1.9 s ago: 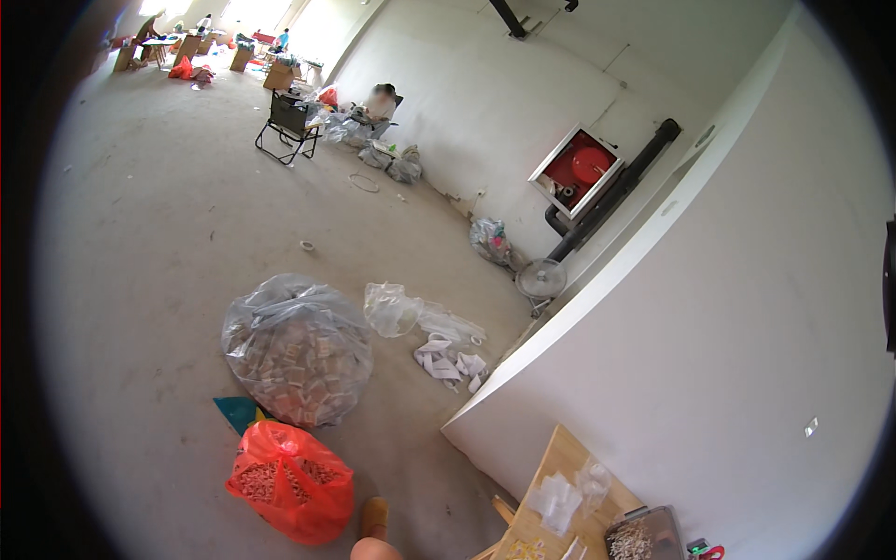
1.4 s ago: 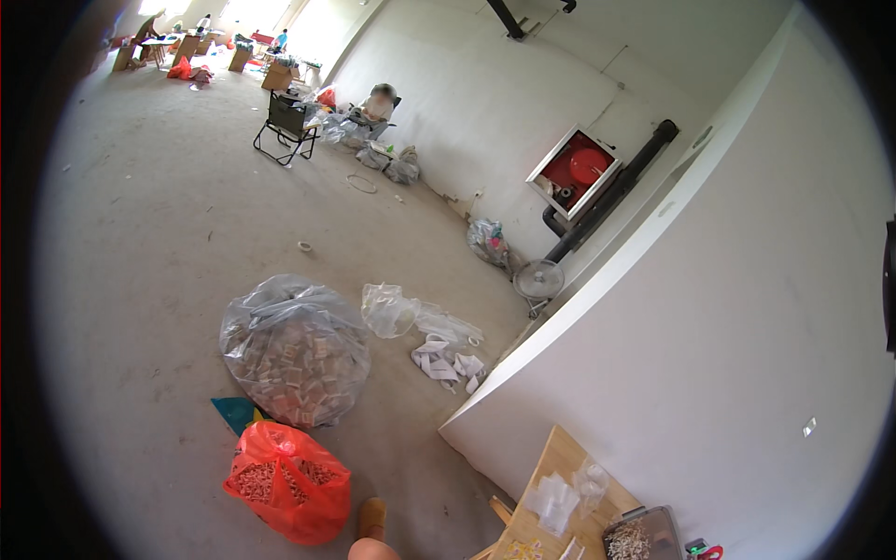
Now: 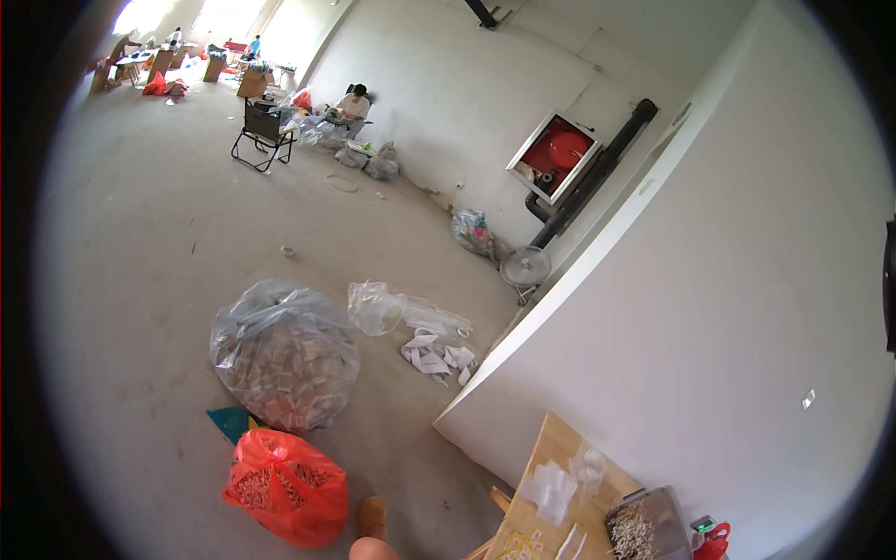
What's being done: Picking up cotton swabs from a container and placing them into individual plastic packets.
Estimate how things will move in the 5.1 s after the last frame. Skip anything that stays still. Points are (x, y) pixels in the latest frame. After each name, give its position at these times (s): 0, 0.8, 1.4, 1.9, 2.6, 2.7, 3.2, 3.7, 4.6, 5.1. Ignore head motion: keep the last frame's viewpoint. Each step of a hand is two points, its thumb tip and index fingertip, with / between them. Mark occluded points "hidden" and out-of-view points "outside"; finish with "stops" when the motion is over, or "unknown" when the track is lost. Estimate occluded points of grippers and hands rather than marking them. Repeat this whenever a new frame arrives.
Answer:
left hand: outside outside outside/(472, 559) outside outside outside outside outside/(519, 559) (450, 546)/(431, 554) (459, 547)/(440, 557)
right hand: outside outside outside outside/(549, 559) outside outside outside outside outside outside

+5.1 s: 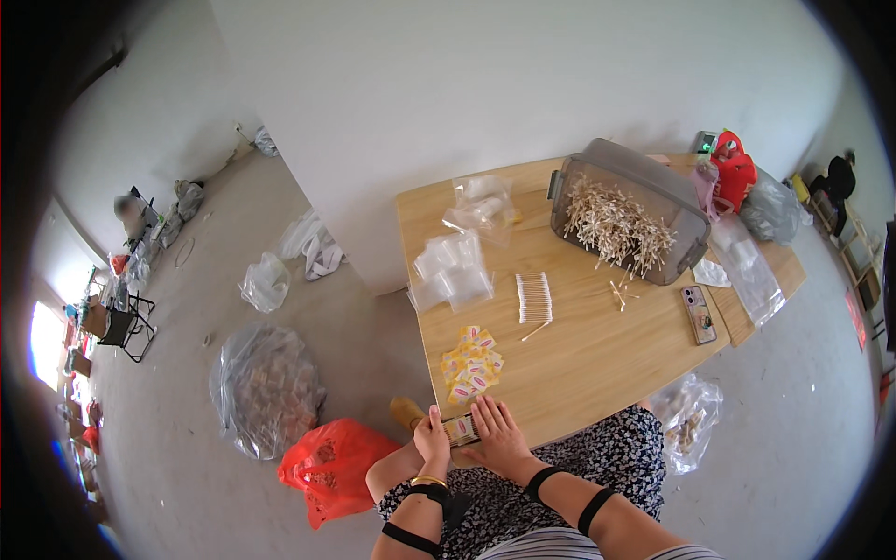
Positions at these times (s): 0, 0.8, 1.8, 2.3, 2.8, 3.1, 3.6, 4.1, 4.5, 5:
small bunch of cotton swabs: (535, 309) (535, 309) (535, 309) (528, 315) (528, 334) (530, 337) (537, 376) (542, 381) (539, 372) (535, 362)
left hand: (431, 406)/(440, 421) (430, 416)/(435, 425) (428, 445)/(414, 435) (446, 445)/(430, 430) (531, 407)/(518, 382) (538, 383)/(523, 351) (534, 394)/(521, 361) (550, 413)/(531, 377) unknown
right hand: (463, 450)/(477, 404) (454, 453)/(473, 406) (541, 327)/(541, 309) (535, 320)/(531, 310) (539, 338)/(533, 327) (539, 338)/(532, 329) (548, 378)/(539, 370) (578, 370)/(580, 353) stops

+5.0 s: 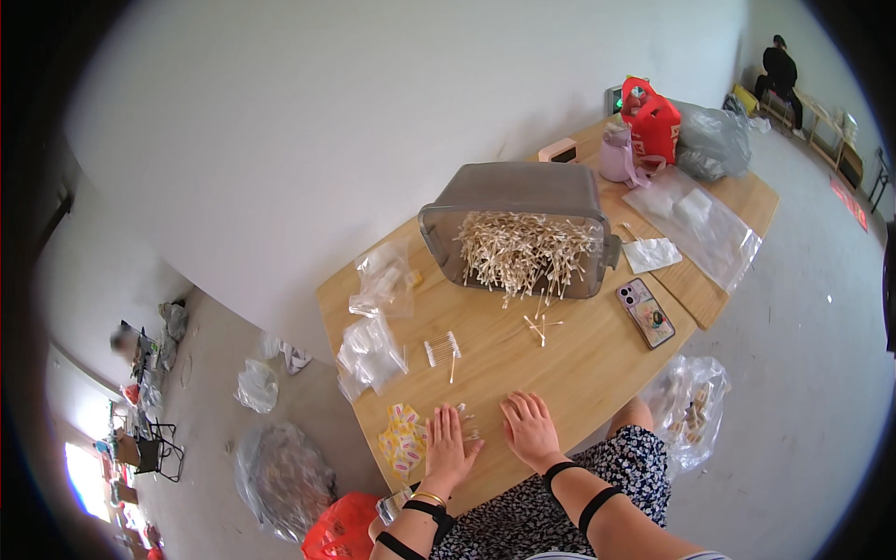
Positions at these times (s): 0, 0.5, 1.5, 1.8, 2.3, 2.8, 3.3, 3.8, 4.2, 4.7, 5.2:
small bunch of cotton swabs: (465, 423) (462, 423) (466, 431) (465, 431) (460, 438) (469, 435) (473, 429) (462, 439) (465, 439) (468, 441) hidden
left hand: (482, 441)/(450, 409) (486, 452)/(455, 419) (485, 454)/(456, 422) (485, 455)/(454, 423) (471, 459)/(434, 437) (486, 457)/(451, 431) (494, 450)/(463, 421) (469, 460)/(431, 434) (482, 452)/(448, 428) (482, 451)/(452, 426) (385, 502)/(371, 491)
right hand: (508, 422)/(507, 403) (507, 423)/(506, 404) (506, 425)/(505, 406) (506, 424)/(505, 404) (472, 458)/(470, 415) (481, 451)/(479, 409) (486, 450)/(486, 410) (477, 461)/(476, 417) (473, 457)/(474, 417) (470, 455)/(472, 416) unknown

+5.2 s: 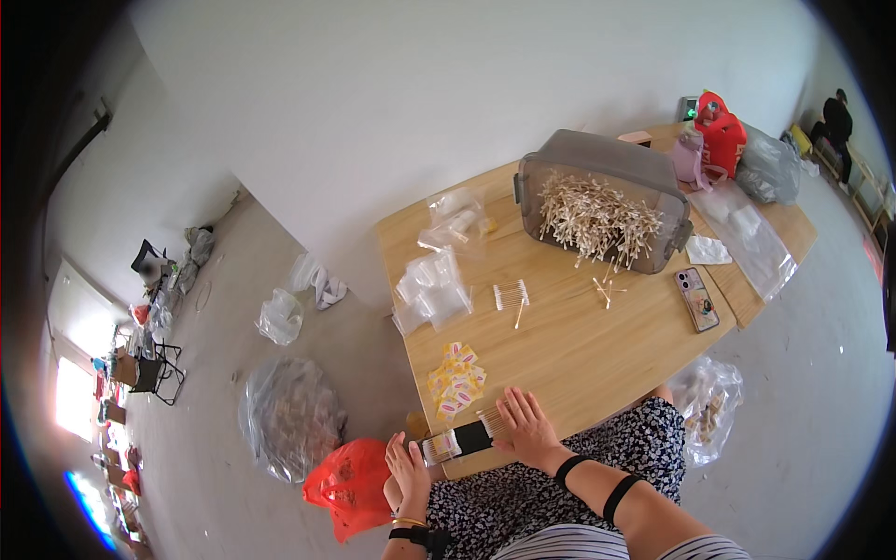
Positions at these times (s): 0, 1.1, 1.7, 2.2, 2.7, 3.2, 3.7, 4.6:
small bunch of cotton swabs: hidden (501, 421) (491, 430) (462, 441) hidden hidden hidden hidden
left hand: (420, 445)/(406, 432) (490, 437)/(473, 415) (422, 430)/(436, 445) (424, 429)/(443, 438) (430, 432)/(438, 439) (428, 433)/(440, 439) (427, 478)/(418, 474) (483, 510)/(478, 504)

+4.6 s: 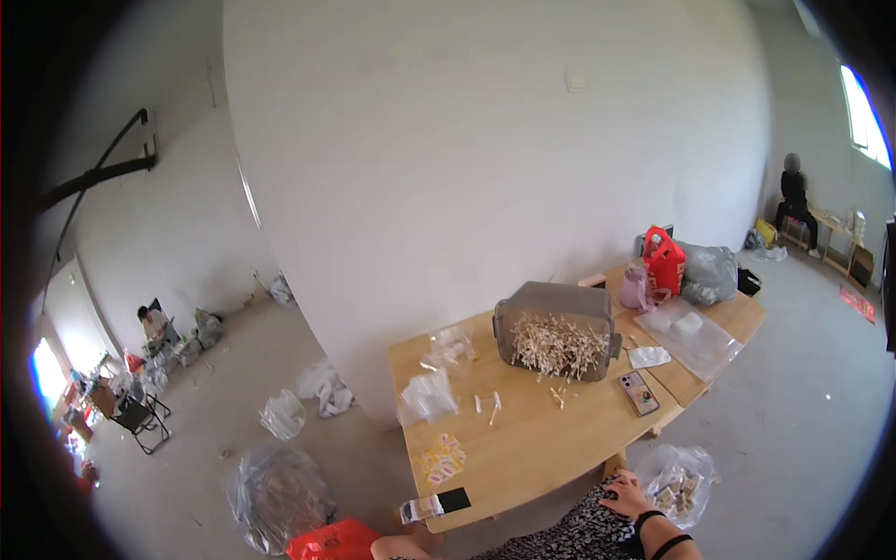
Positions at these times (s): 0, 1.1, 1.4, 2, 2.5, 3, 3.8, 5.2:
small bunch of cotton swabs: (487, 403) (487, 403) (487, 403) (487, 403) (487, 403) (487, 403) (489, 405) (495, 459)
left hand: outside outside outside (475, 556)/(468, 548) (511, 553)/(506, 545) (517, 529)/(513, 526) (516, 508)/(517, 508) (509, 510)/(503, 504)
right hand: (597, 503)/(601, 492) (587, 489)/(580, 492) (611, 471)/(604, 476) (622, 455)/(614, 458) (555, 456)/(557, 454) (513, 434)/(507, 429) (499, 419)/(499, 416) (501, 455)/(502, 453)

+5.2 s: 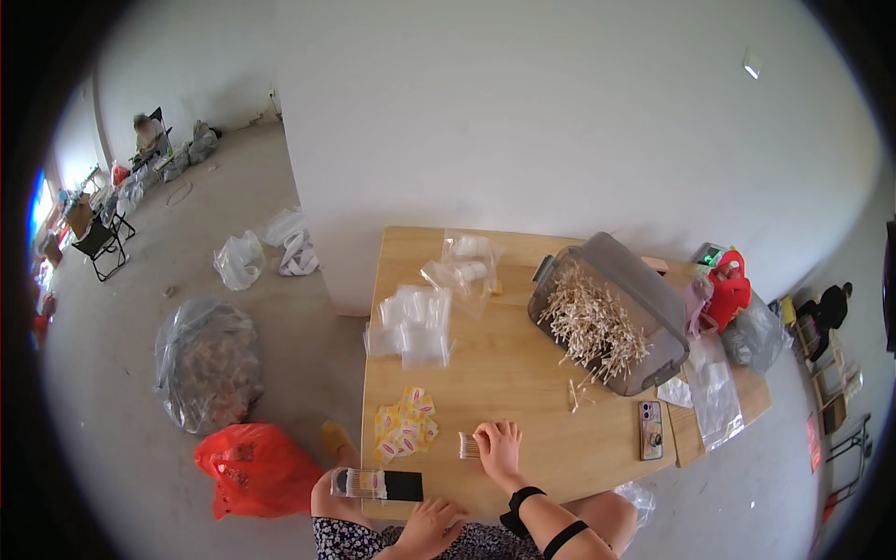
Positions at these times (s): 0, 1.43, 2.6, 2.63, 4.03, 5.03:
small bunch of cotton swabs: (473, 445) (473, 454) (483, 462) (485, 464) (472, 465) (470, 467)
left hand: (468, 521)/(463, 509) (491, 497)/(472, 458) (487, 494)/(477, 455) (487, 496)/(477, 457) (474, 485)/(451, 444) (419, 472)/(406, 445)
right hand: (478, 433)/(481, 432) (477, 442)/(480, 440) (513, 447)/(517, 439) (515, 452)/(520, 443) unknown

